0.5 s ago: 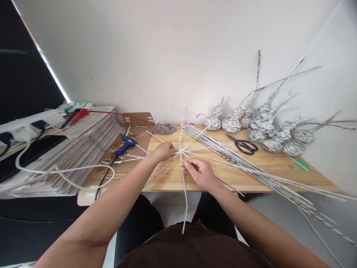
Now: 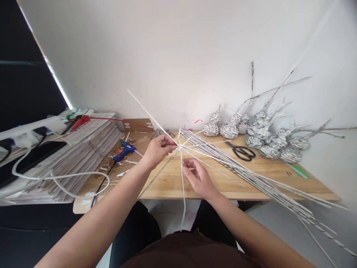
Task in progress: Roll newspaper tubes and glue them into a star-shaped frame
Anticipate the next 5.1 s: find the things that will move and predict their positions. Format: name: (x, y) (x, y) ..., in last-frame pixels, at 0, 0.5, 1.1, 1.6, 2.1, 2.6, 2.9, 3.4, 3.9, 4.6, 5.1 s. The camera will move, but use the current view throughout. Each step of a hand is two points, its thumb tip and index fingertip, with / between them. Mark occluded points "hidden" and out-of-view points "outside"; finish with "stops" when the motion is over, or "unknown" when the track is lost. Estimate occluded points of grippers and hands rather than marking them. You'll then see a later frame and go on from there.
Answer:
left hand: (179, 148)/(172, 145) (172, 156)/(167, 158) (157, 173)/(158, 169) (137, 173)/(140, 179) (133, 161)/(134, 163) (161, 148)/(160, 149) (173, 142)/(174, 142) (176, 146)/(176, 145) (177, 147)/(177, 146) (172, 144)/(173, 143) (177, 149)/(180, 146)
right hand: (185, 167)/(183, 162) (186, 154)/(178, 155) (178, 145)/(175, 147) (176, 144)/(175, 145) (180, 147)/(180, 149) (181, 145)/(180, 148) (181, 145)/(180, 146) (183, 144)/(181, 145) (179, 143)/(181, 148) stops

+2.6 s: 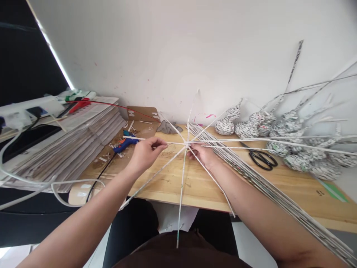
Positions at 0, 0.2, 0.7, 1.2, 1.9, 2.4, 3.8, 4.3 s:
left hand: (166, 145)/(165, 146) (181, 139)/(182, 139) (183, 144)/(184, 143) (185, 145)/(185, 144) (179, 141)/(180, 140) (185, 147)/(188, 144) (185, 150)/(188, 148) (181, 145)/(185, 142)
right hand: (189, 143)/(188, 146) (190, 143)/(189, 145) (192, 142)/(189, 143) (187, 141)/(189, 147) (189, 138)/(189, 146) (187, 139)/(188, 146) (187, 142)/(190, 149) (192, 136)/(187, 147)

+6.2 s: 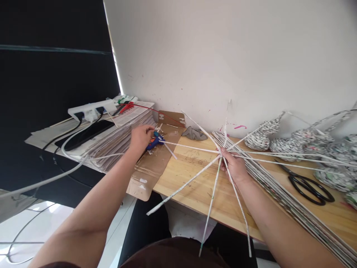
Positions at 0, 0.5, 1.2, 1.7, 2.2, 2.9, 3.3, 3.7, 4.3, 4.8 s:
star-shaped newspaper tube frame: (221, 153) (220, 152) (210, 145) (204, 152) (208, 155) (209, 172) (206, 175) (205, 175) (199, 173) (195, 174)
left hand: (153, 130)/(156, 129) (179, 129)/(182, 129) (200, 135)/(199, 128) (204, 151)/(205, 143) (214, 156)/(203, 153) (214, 177)/(202, 172) (213, 174)/(204, 173) (213, 181)/(201, 172) (202, 180)/(193, 170) (199, 181)/(189, 174)
right hand: (221, 147)/(216, 151) (219, 149)/(215, 151) (208, 144)/(209, 151) (200, 153)/(201, 150) (212, 147)/(213, 145) (207, 160)/(209, 162) (212, 164)/(209, 166) (211, 174)/(204, 161) (203, 170)/(201, 171) (199, 172)/(198, 174)

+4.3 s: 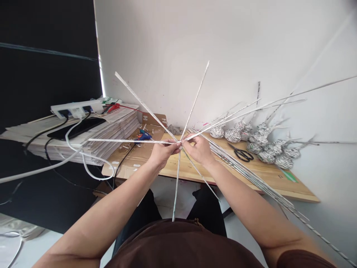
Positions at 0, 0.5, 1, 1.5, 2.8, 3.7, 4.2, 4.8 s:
star-shaped newspaper tube frame: (181, 143) (179, 144) (177, 141) (176, 142) (174, 146) (176, 148) stops
left hand: (183, 143)/(177, 143) (182, 145)/(175, 145) (179, 141)/(173, 143) (177, 142)/(172, 144) (176, 145)/(171, 147) (178, 147)/(175, 148) (177, 148)/(173, 148) (175, 149)/(174, 149)
right hand: (183, 141)/(182, 142) (181, 143)/(180, 145) (180, 140)/(180, 141) (180, 142)/(181, 143) (178, 146)/(178, 146) (180, 144)/(185, 143) (180, 146)/(182, 147) (179, 150)/(177, 146)

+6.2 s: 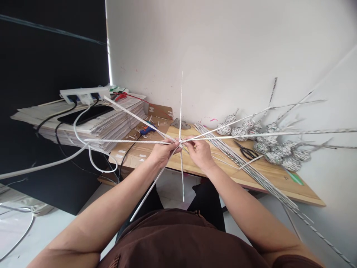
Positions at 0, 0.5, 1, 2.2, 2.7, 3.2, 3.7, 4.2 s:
star-shaped newspaper tube frame: (180, 143) (182, 145) (182, 147) (185, 150) (184, 149) (184, 150) (181, 148) (177, 154)
left hand: (182, 143)/(178, 143) (184, 146)/(180, 145) (184, 148)/(180, 147) (187, 150)/(181, 151) (186, 148)/(182, 149) (187, 150)/(182, 148) (184, 148)/(179, 148) (180, 151)/(175, 151)
right hand: (186, 142)/(181, 142) (188, 142)/(188, 142) (184, 145)/(183, 142) (190, 142)/(189, 137) (191, 144)/(189, 142) (191, 144)/(195, 144) (186, 147)/(186, 145) (183, 155)/(182, 150)

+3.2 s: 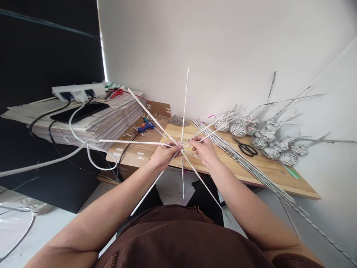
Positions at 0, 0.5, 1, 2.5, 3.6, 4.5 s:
star-shaped newspaper tube frame: (182, 147) (179, 145) (175, 151) stops
left hand: (185, 146)/(180, 145) (181, 145)/(177, 145) (178, 148)/(173, 148) (175, 153)/(172, 152) (174, 150)/(171, 150) (176, 155)/(173, 151)
right hand: (189, 140)/(193, 141) (184, 143)/(184, 142) (181, 151)/(181, 147) (180, 154)/(177, 155) (178, 152)/(178, 155) (176, 152)/(177, 155)

